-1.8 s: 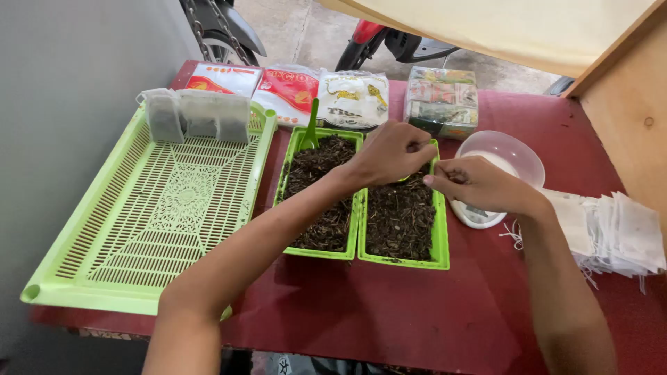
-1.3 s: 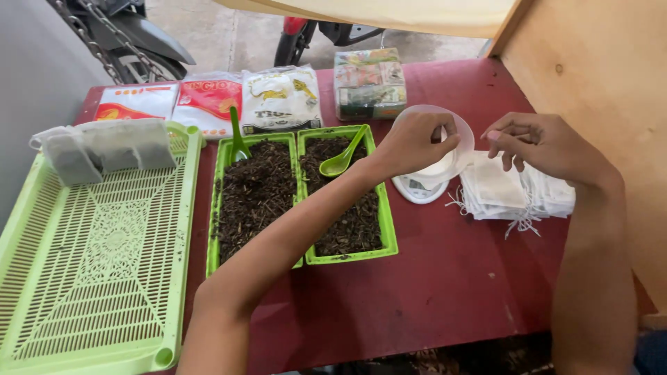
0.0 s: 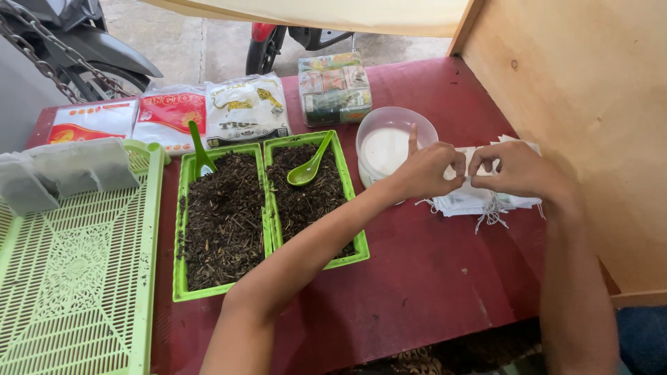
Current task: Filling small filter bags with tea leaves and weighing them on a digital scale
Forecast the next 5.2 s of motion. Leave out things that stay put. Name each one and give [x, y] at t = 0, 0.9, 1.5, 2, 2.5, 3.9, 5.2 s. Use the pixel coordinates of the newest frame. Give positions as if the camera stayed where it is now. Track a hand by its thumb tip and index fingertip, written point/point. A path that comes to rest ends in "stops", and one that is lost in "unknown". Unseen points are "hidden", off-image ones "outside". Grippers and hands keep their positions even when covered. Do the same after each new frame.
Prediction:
white drawstring filter bag: [474, 175] [383, 167] [292, 152] [299, 148] [307, 121] [303, 127] [310, 130]
left hand: [460, 179]/[456, 181] [383, 156]/[380, 160] [287, 138]/[287, 135] [291, 136]/[292, 129] [291, 116]/[284, 110] [303, 119]/[293, 108] [298, 121]/[294, 115]
right hand: [477, 179]/[474, 186] [397, 147]/[396, 144] [318, 148]/[313, 110] [328, 134]/[330, 126] [317, 116]/[329, 117] [331, 111]/[332, 101] [332, 118]/[332, 110]

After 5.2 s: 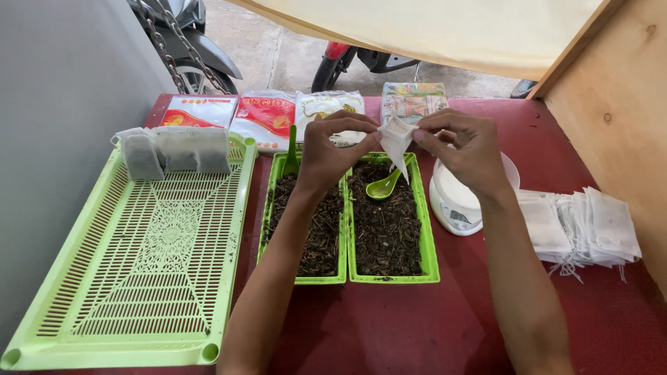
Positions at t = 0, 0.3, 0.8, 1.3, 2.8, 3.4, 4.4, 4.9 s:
white drawstring filter bag: [396, 143] [401, 142] [391, 159] [392, 140] [382, 128] [397, 153] [390, 157] [384, 158]
left hand: [382, 134]/[380, 127] [381, 135]/[380, 122] [389, 154]/[395, 145] [370, 134]/[372, 126] [357, 115]/[354, 107] [393, 138]/[390, 118] [376, 148]/[375, 139] [370, 148]/[372, 138]
right hand: [414, 135]/[416, 127] [420, 133]/[424, 127] [399, 154]/[399, 149] [424, 119]/[420, 125] [407, 157]/[406, 161] [400, 147]/[398, 136] [407, 144]/[410, 136] [404, 149]/[406, 139]

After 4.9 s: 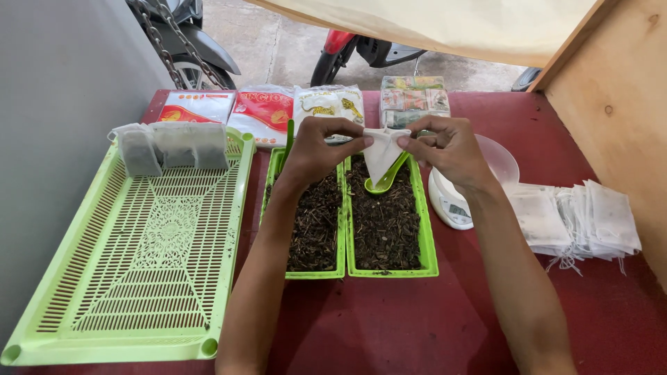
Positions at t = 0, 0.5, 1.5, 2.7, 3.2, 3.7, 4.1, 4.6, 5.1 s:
green plastic spoon: [384, 182] [386, 176] [391, 174] [378, 172] [408, 144] [403, 145] [395, 150] [392, 157] [385, 165]
white drawstring filter bag: [381, 152] [364, 148] [361, 145] [345, 151] [353, 165] [357, 164] [357, 179] [357, 163] [357, 162]
left hand: [368, 142]/[370, 132] [356, 138]/[358, 131] [351, 138]/[352, 127] [335, 144]/[335, 139] [340, 154]/[340, 150] [344, 152]/[343, 149] [345, 165]/[346, 163] [346, 155]/[346, 146] [346, 154]/[346, 145]
right hand: [402, 142]/[404, 132] [395, 170]/[400, 154] [403, 168]/[408, 161] [397, 169]/[388, 161] [414, 130]/[420, 131] [405, 134]/[412, 133] [401, 136]/[407, 141] [395, 144]/[397, 152] [389, 150]/[388, 163]

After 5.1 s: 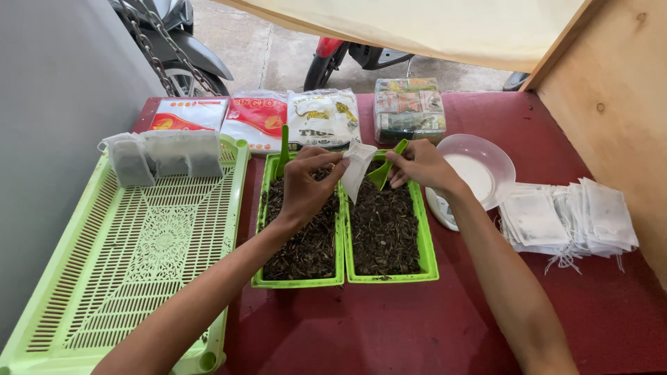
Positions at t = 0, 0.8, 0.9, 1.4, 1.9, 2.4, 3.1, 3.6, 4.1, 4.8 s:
green plastic spoon: [385, 170] [395, 159] [397, 157] [404, 152] [419, 146] [414, 159] [393, 165] [405, 156] [424, 135] [415, 133]
white drawstring filter bag: [355, 168] [348, 158] [349, 160] [351, 166] [366, 150] [374, 144] [379, 154] [372, 150] [373, 142] [371, 141]
left hand: [345, 159]/[344, 150] [336, 147]/[334, 141] [337, 149]/[334, 142] [342, 155]/[341, 148] [360, 136]/[358, 132] [369, 133]/[364, 126] [371, 143]/[369, 134] [367, 140]/[365, 129] [368, 144]/[373, 141] [375, 149]/[380, 147]
right hand: [387, 154]/[387, 166] [404, 138]/[403, 147] [405, 136]/[406, 146] [415, 132]/[416, 142] [431, 124]/[429, 135] [418, 130]/[422, 144] [398, 141]/[397, 138] [415, 130]/[411, 129] [442, 109]/[440, 123] [430, 114]/[429, 125]

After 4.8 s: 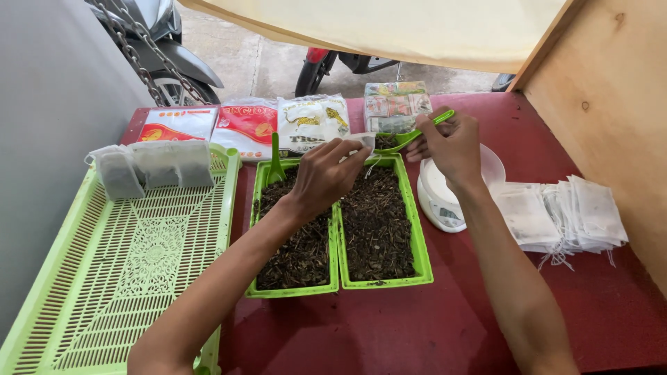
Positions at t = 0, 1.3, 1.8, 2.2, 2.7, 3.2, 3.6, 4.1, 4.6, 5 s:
green plastic spoon: [403, 138] [397, 146] [398, 148] [397, 137] [386, 134] [388, 134] [389, 150] [394, 145] [384, 143] [383, 140]
white drawstring filter bag: [360, 146] [363, 164] [370, 170] [369, 168] [369, 167] [369, 166] [362, 165] [368, 166] stops
left hand: [364, 154]/[369, 152] [372, 159]/[372, 155] [377, 159]/[377, 156] [377, 151]/[378, 147] [373, 148]/[376, 143] [371, 150]/[372, 146] [368, 160]/[366, 157] [372, 158]/[371, 158] [372, 154]/[370, 156] [369, 149]/[365, 151]
right hand: [417, 118]/[417, 128] [395, 136]/[399, 143] [401, 131]/[410, 140] [399, 114]/[410, 124] [378, 120]/[392, 119] [380, 119]/[398, 118] [390, 130]/[398, 143] [399, 119]/[406, 135] [383, 136]/[387, 132] [380, 134]/[386, 129]

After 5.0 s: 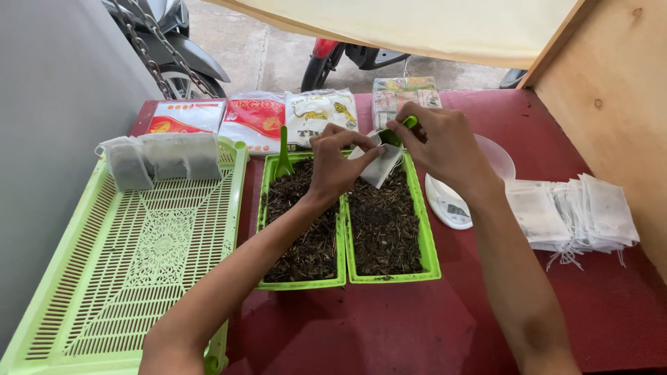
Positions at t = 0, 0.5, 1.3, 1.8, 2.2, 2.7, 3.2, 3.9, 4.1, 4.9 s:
green plastic spoon: [394, 134] [395, 131] [429, 125] [425, 191] [412, 225] [405, 184] [403, 171] [396, 162] [394, 160] [410, 148]
white drawstring filter bag: [379, 164] [378, 158] [367, 139] [360, 131] [358, 131] [359, 129] [358, 130] [359, 130] [359, 131] [364, 137]
left hand: [379, 144]/[375, 146] [376, 144]/[373, 143] [360, 125]/[360, 119] [350, 116]/[353, 111] [347, 115]/[350, 110] [347, 113]/[350, 109] [349, 115]/[352, 110] [350, 115]/[352, 111] [351, 115]/[351, 111] [365, 126]/[358, 119]
right hand: [391, 128]/[398, 123] [396, 123]/[401, 123] [441, 100]/[449, 113] [421, 162]/[435, 182] [397, 190]/[411, 213] [395, 167]/[406, 176] [402, 158]/[404, 163] [405, 141]/[406, 150] [405, 139]/[405, 148] [422, 125]/[423, 135]

